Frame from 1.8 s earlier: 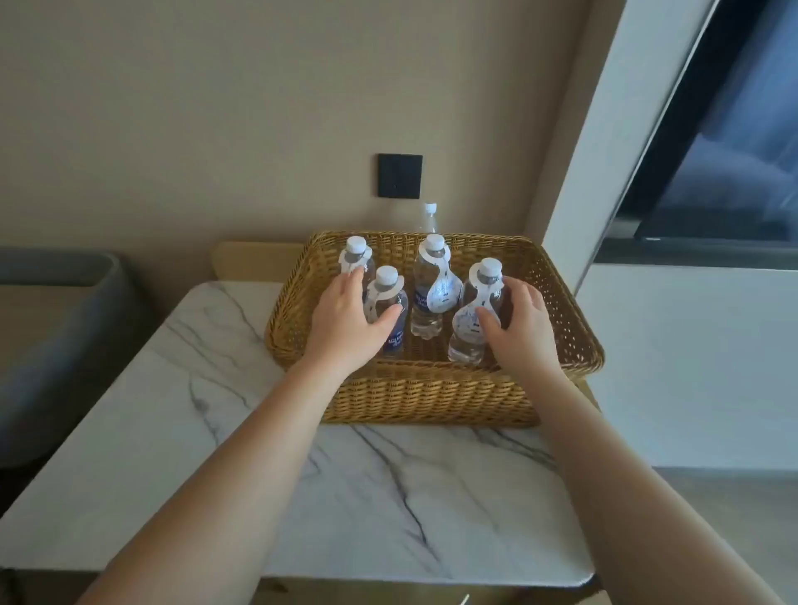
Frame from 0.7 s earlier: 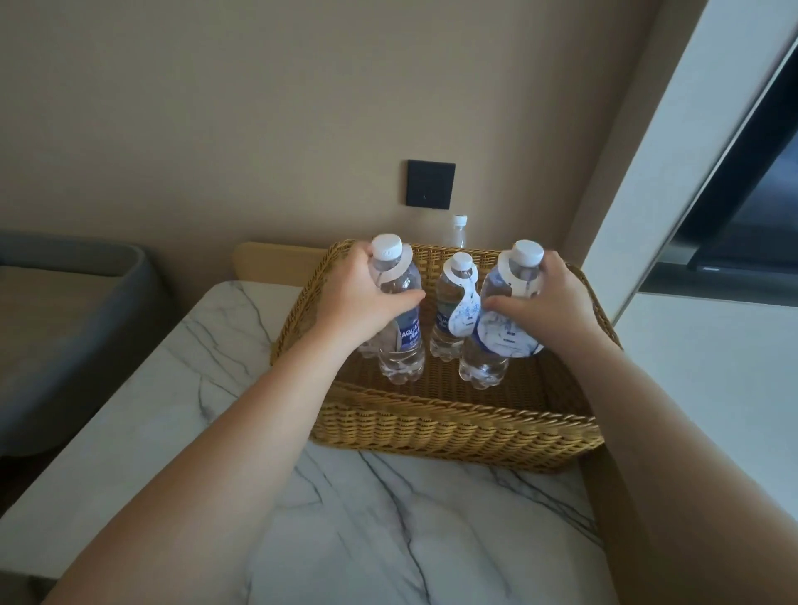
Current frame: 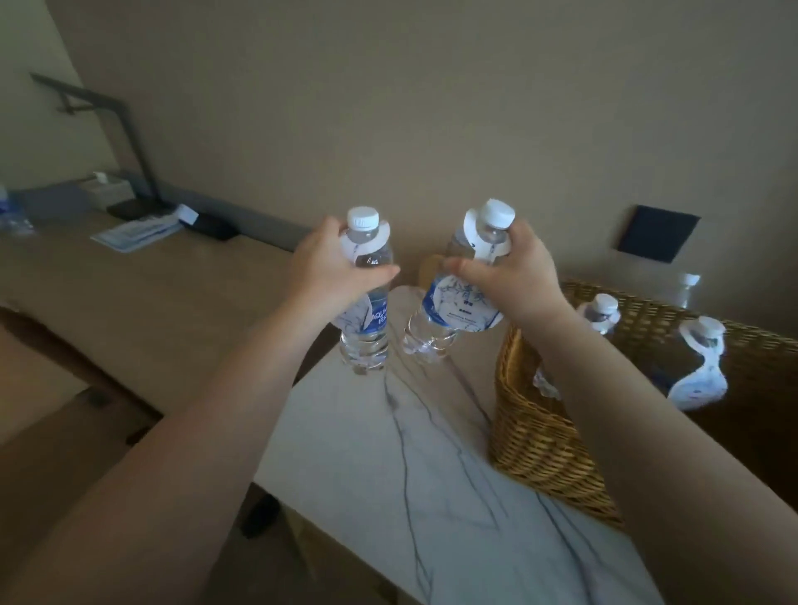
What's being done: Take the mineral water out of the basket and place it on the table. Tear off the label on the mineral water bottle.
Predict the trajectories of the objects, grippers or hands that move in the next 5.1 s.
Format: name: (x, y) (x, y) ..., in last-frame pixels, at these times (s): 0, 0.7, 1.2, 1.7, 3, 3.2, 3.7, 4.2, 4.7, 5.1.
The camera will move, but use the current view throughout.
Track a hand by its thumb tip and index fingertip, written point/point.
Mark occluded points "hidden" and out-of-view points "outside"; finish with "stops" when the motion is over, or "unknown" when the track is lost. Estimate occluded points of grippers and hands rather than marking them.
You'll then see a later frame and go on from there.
clear water bottle with blue label: (364, 293) (329, 352) stops
clear water bottle with blue label: (456, 283) (380, 349) stops
clear water bottle with blue label: (576, 346) (576, 346) (576, 346) (576, 346) (584, 283) (524, 269) (375, 412) (390, 443) (386, 456) (386, 456)
clear water bottle with blue label: (680, 368) (680, 368) (680, 368) (680, 368) (707, 297) (663, 285) (465, 434) (467, 467) stops
white and blue paper neck tag: (352, 306) (330, 366) (323, 361) (317, 357) stops
white and blue paper neck tag: (465, 297) (384, 361) stops
white and blue paper neck tag: (571, 342) (571, 342) (571, 342) (571, 342) (586, 303) (520, 292) (365, 428) (383, 470) (377, 495) (377, 495)
white and blue paper neck tag: (698, 380) (698, 380) (698, 380) (698, 380) (737, 324) (703, 324) (477, 475) (482, 509) (486, 509) (501, 497)
left hand: (399, 267)/(354, 237) (356, 335)/(314, 316) (352, 316)/(324, 279) (567, 322)/(544, 279) (632, 263)/(570, 240) (577, 237)/(511, 214) (416, 397)/(375, 360) (425, 434)/(384, 399) (474, 472)/(457, 420) (471, 454)/(466, 414)
right hand: (444, 259)/(481, 235) (365, 339)/(393, 310) (393, 328)/(426, 280) (609, 329)/(635, 310) (707, 263)/(739, 245) (666, 245)/(700, 219) (443, 407)/(484, 386) (444, 449)/(483, 417) (472, 475)/(509, 423) (519, 492)/(517, 489)

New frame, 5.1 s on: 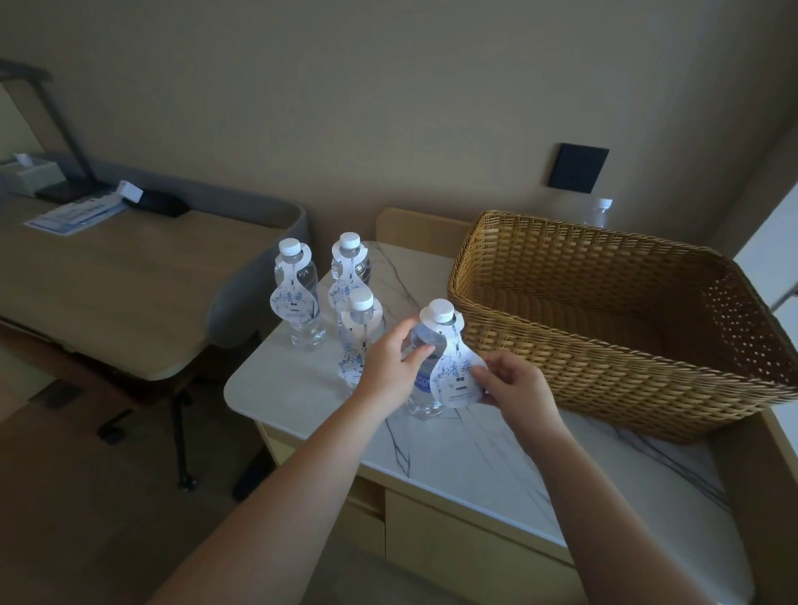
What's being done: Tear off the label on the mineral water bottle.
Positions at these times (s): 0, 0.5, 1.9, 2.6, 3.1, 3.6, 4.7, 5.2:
white and blue paper neck tag: (354, 353) (354, 353) (354, 353) (341, 346) (446, 366) (526, 455) (495, 438) (495, 438)
white and blue paper neck tag: (456, 369) (485, 340) (524, 458) (524, 458) (524, 458) hidden hidden hidden
left hand: (431, 346)/(426, 317) (431, 344)/(421, 317) (347, 316)/(326, 288) (344, 330)/(358, 304) (377, 341)/(350, 305) (380, 344)/(353, 309) (260, 269)/(260, 249) (288, 278)/(304, 254)
right hand: (472, 369)/(469, 365) (502, 343)/(501, 337) (366, 384)/(390, 347) (379, 340)/(372, 339) (473, 364)/(465, 354) (542, 448)/(541, 442) (276, 310)/(297, 291) (291, 300)/(324, 296)

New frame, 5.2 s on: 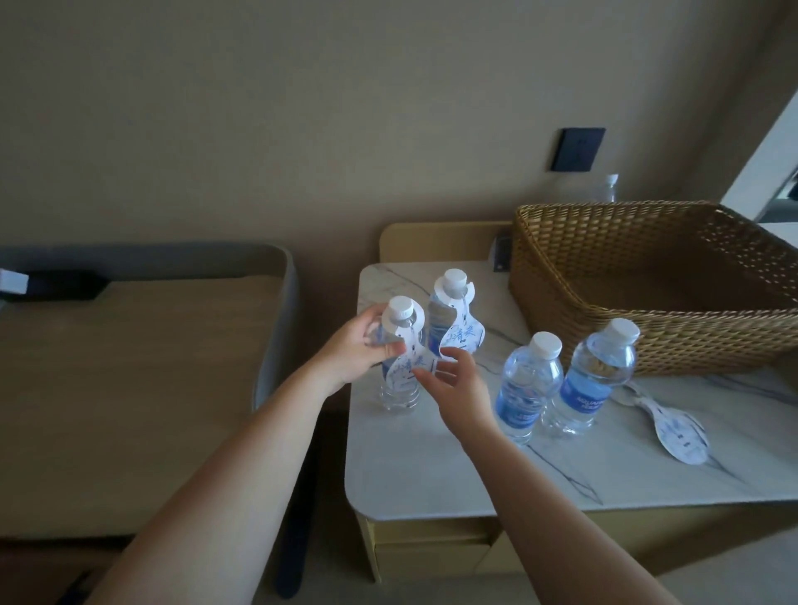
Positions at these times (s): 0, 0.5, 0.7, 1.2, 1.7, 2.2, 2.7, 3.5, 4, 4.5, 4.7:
clear water bottle with blue label: (400, 353) (428, 386) (442, 394) (446, 396) (451, 395) (452, 395) (447, 389) stops
white and blue paper neck tag: (413, 361) (455, 406) (488, 410) (532, 356) (678, 428) (667, 432) (660, 437) stops
white and blue paper neck tag: (463, 331) (463, 331) (463, 331) (463, 331) (463, 331) (463, 331) (463, 331) (468, 329) (473, 292) (563, 248) (661, 273)
left hand: (411, 344)/(403, 308) (446, 380)/(428, 345) (460, 386)/(443, 347) (467, 386)/(439, 347) (468, 386)/(445, 350) (470, 384)/(441, 349) (468, 363)/(425, 331) (454, 314)/(451, 290) (454, 309)/(449, 284) (472, 275)/(450, 236) (557, 260)/(544, 219)
right hand: (416, 367)/(438, 349) (472, 408)/(468, 411) (504, 402)/(496, 402) (553, 352)/(545, 349) (693, 426)/(694, 425) (679, 436)/(692, 441) (612, 339)/(615, 334) (479, 327)/(481, 321) (480, 280)/(477, 274) (578, 236)/(579, 228) (687, 264)/(682, 254)

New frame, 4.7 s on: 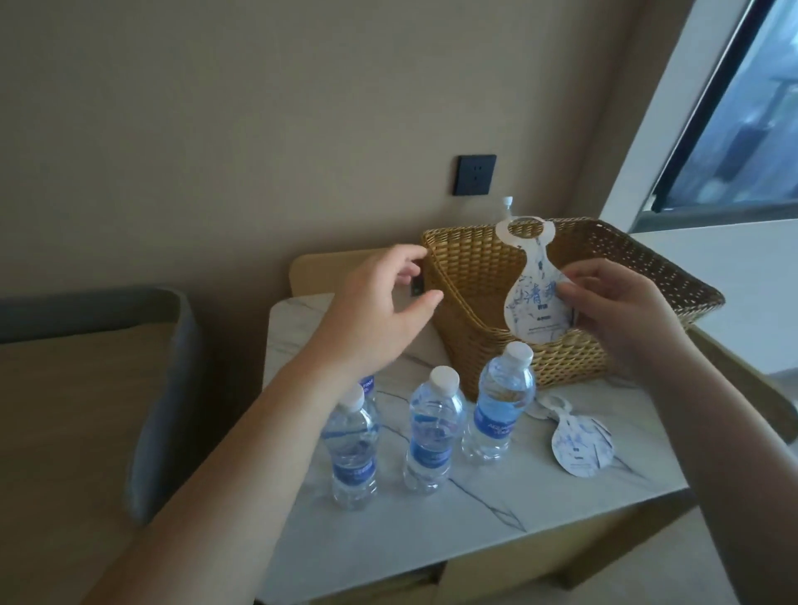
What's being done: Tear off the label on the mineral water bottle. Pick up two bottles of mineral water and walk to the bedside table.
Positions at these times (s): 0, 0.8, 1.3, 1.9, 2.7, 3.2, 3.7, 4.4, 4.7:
clear water bottle with blue label: (433, 430) (433, 430) (433, 430) (438, 426) (459, 494) outside outside hidden outside
clear water bottle with blue label: (500, 403) (500, 403) (500, 403) (503, 402) (537, 508) outside hidden hidden hidden
white and blue paper neck tag: (537, 299) (581, 446) (583, 446) (583, 446) (583, 446) (583, 446) (583, 446) hidden hidden
left hand: (439, 295)/(425, 252) (516, 377)/(525, 341) (518, 378)/(527, 339) (480, 411)/(438, 371) (508, 486)/(471, 449) outside outside unknown
right hand: (561, 288)/(556, 278) (587, 427)/(588, 420) (560, 391)/(567, 381) (488, 399)/(502, 357) (508, 493)/(550, 455) outside unknown

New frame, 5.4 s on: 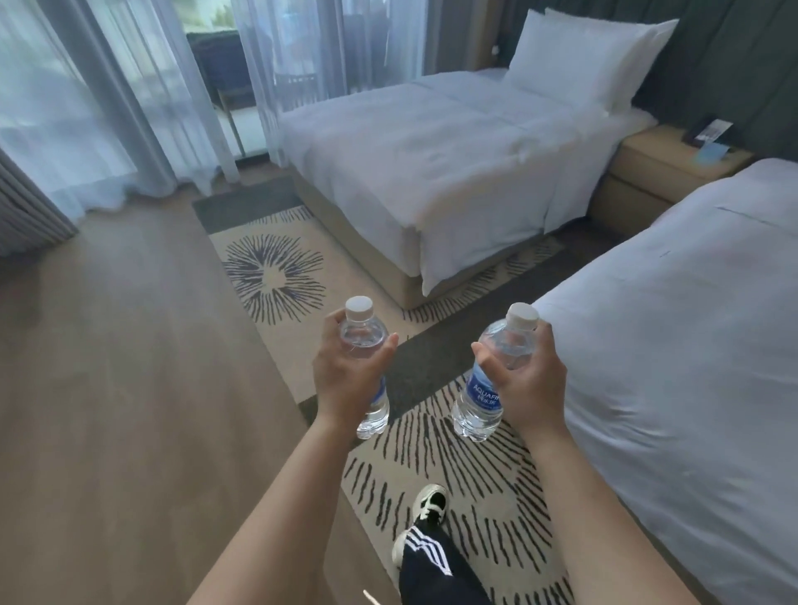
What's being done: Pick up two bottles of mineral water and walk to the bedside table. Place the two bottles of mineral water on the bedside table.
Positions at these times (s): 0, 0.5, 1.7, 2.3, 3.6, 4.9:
clear water bottle with blue label: (365, 368) (442, 189) (520, 93) (595, 74) (681, 60) hidden
clear water bottle with blue label: (496, 373) (519, 190) (572, 115) (645, 87) (720, 68) hidden
left hand: (398, 339)/(363, 315) (465, 182)/(446, 166) (539, 95)/(532, 83) (612, 72)/(603, 67) (695, 57)/(683, 57) unknown
right hand: (474, 345)/(512, 325) (510, 174)/(540, 166) (575, 108)/(601, 106) (647, 80)/(672, 79) (720, 64)/(737, 64) unknown

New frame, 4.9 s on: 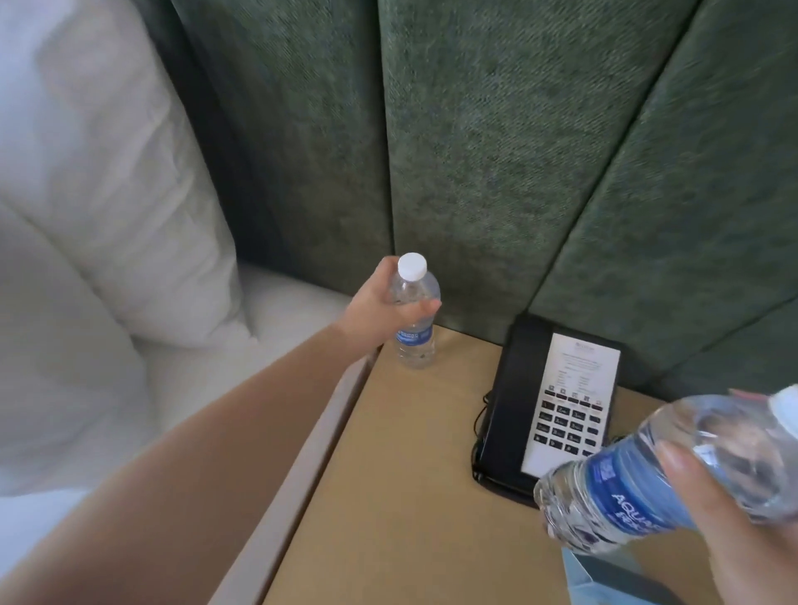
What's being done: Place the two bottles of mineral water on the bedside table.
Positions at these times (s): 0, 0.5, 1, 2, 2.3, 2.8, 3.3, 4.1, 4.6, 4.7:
clear water bottle with blue label: hidden hidden hidden (477, 326) (472, 322) (468, 307) stops

